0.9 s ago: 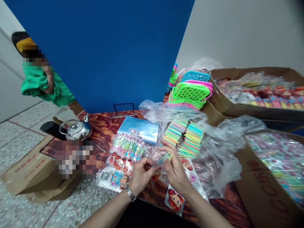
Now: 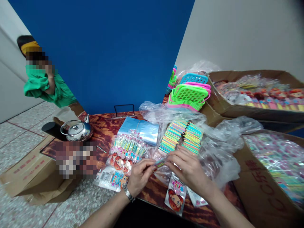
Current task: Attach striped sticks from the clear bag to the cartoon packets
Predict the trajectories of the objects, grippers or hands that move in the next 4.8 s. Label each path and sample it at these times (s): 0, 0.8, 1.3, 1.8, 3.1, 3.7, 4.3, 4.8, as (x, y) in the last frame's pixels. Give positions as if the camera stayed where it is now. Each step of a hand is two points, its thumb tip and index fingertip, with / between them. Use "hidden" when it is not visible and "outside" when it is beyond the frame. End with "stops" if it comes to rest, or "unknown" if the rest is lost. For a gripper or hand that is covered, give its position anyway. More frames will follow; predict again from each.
clear cartoon girl packet: (158, 165) (120, 153) (124, 152) (121, 154) hidden hidden hidden hidden
clear cartoon girl packet: (176, 193) (176, 193) (176, 193) (182, 188) (168, 184) (165, 182) (168, 184) (169, 188)
left hand: (154, 166)/(156, 166) (126, 149)/(124, 141) (130, 149)/(128, 142) (176, 194)/(180, 187) (166, 177)/(162, 178) (166, 176)/(161, 178) (166, 177)/(162, 179) (167, 181)/(162, 183)
right hand: (168, 162)/(167, 162) (184, 169)/(182, 163) (186, 168)/(184, 167) (185, 166)/(184, 166) (174, 143)/(174, 141) (170, 140)/(169, 141) (169, 142)/(170, 143) (168, 144)/(167, 144)

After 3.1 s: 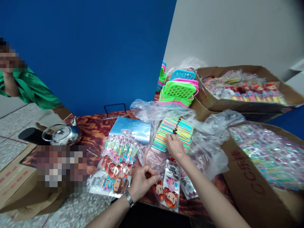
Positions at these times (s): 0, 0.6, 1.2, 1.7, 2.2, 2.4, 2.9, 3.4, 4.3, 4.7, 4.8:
clear cartoon girl packet: (160, 184) (158, 182) (159, 183) (161, 187) (158, 181) (161, 184) (155, 173) (153, 171) (120, 157) (114, 156) (115, 155)
small bunch of striped sticks: hidden hidden hidden (159, 141) (164, 141) (164, 144) (177, 146) (165, 151) (124, 152) hidden hidden
left hand: (159, 175)/(155, 177) (158, 175)/(154, 176) (159, 175)/(154, 178) (160, 179)/(155, 181) (158, 174)/(152, 177) (157, 172)/(152, 173) (155, 169)/(151, 171) (155, 168)/(151, 170) (125, 156)/(127, 157) (118, 150)/(116, 142) (118, 150)/(117, 143)
right hand: (166, 140)/(166, 138) (163, 137)/(161, 138) (161, 140)/(162, 140) (161, 141)/(159, 141) (162, 140)/(160, 142) (161, 145)/(158, 146) (176, 142)/(171, 143) (162, 150)/(155, 152) (165, 159)/(161, 151) (175, 167)/(173, 160) (175, 167)/(173, 161)

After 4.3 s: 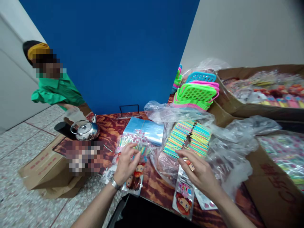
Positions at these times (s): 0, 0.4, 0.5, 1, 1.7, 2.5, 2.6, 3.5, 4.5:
clear cartoon girl packet: (135, 154) (128, 153) (129, 153) (130, 153) (130, 161) (133, 154) (130, 151) hidden hidden
clear cartoon girl packet: (184, 193) (184, 193) (184, 193) (184, 182) (185, 183) hidden hidden hidden hidden
left hand: (139, 153)/(141, 155) (132, 148)/(130, 141) (132, 148)/(131, 141) (134, 148)/(132, 140) (133, 160)/(135, 154) (130, 158)/(129, 148) (131, 155)/(123, 142) (134, 159)/(124, 138) (128, 151)/(120, 138)
right hand: (181, 161)/(176, 153) (189, 173)/(187, 165) (189, 173)/(188, 166) (192, 164)/(189, 163) (190, 162)/(190, 161) (139, 143)/(139, 141) (140, 134)/(139, 131) (142, 133)/(141, 134) (141, 153)/(151, 147)

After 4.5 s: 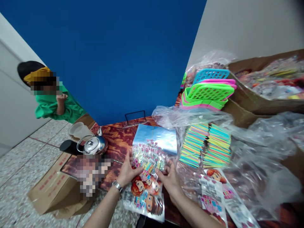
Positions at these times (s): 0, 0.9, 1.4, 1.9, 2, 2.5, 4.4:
stack of filled cartoon packets: (148, 168) (149, 169) (149, 162) (144, 159) (165, 166) hidden outside
left hand: (142, 166)/(130, 150) (145, 166)/(142, 150) (145, 159)/(144, 147) (147, 163)/(145, 146) (168, 174)/(164, 149) unknown
right hand: (157, 167)/(166, 158) (156, 164)/(157, 156) unknown

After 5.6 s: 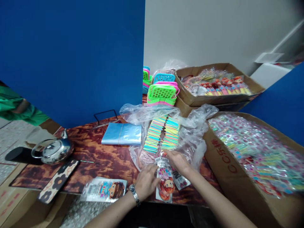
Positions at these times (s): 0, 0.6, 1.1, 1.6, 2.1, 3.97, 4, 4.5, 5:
clear cartoon girl packet: (165, 178) (153, 181) (152, 171) (148, 180) (147, 180) (147, 167) (147, 167) (144, 158) (142, 153)
small bunch of striped sticks: hidden hidden hidden hidden hidden (156, 136) (156, 136) (148, 141) (143, 150)
left hand: (161, 178)/(160, 168) (156, 161)/(156, 164) (157, 166)/(157, 169) (153, 168)/(148, 171) (151, 168)/(146, 172) (147, 158)/(144, 161) (147, 158)/(144, 160) (145, 154)/(144, 156) (145, 154)/(144, 153)
right hand: (168, 157)/(163, 154) (169, 154)/(167, 154) (159, 157)/(160, 162) (153, 145)/(151, 143) (153, 143)/(152, 145) unknown

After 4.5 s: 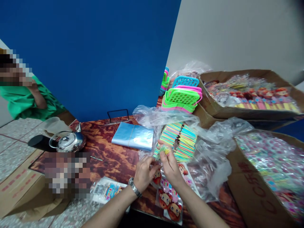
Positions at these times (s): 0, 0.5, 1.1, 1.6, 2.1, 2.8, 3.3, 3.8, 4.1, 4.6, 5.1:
clear cartoon girl packet: (157, 170) (155, 164) (157, 167) (157, 166) (135, 155) (130, 158) stops
small bunch of striped sticks: (165, 152) (157, 160) (158, 163) (158, 163) (136, 149) (131, 153) stops
clear cartoon girl packet: (166, 194) (166, 194) (166, 194) (166, 194) (166, 194) (160, 183) (152, 183) (151, 183) (151, 173) (161, 169) (152, 165)
small bunch of striped sticks: hidden hidden hidden hidden hidden hidden hidden hidden (166, 149) (165, 160) (162, 162)
left hand: (157, 164)/(156, 165) (158, 165)/(156, 162) (157, 165)/(156, 165) (156, 165)/(155, 165) (137, 152)/(135, 153) (162, 177)/(163, 178) (156, 176)/(152, 178) (155, 176)/(151, 179) (152, 166)/(148, 170) (158, 156)/(154, 158) (154, 159)/(149, 162)
right hand: (164, 152)/(159, 144) (163, 162)/(159, 157) (155, 164)/(154, 150) (184, 158)/(180, 169) (189, 200)/(185, 192) (167, 168)/(169, 171) (163, 156)/(163, 152) (165, 152)/(162, 152) (165, 151)/(165, 151) (158, 160)/(153, 159) (159, 159)/(157, 159)

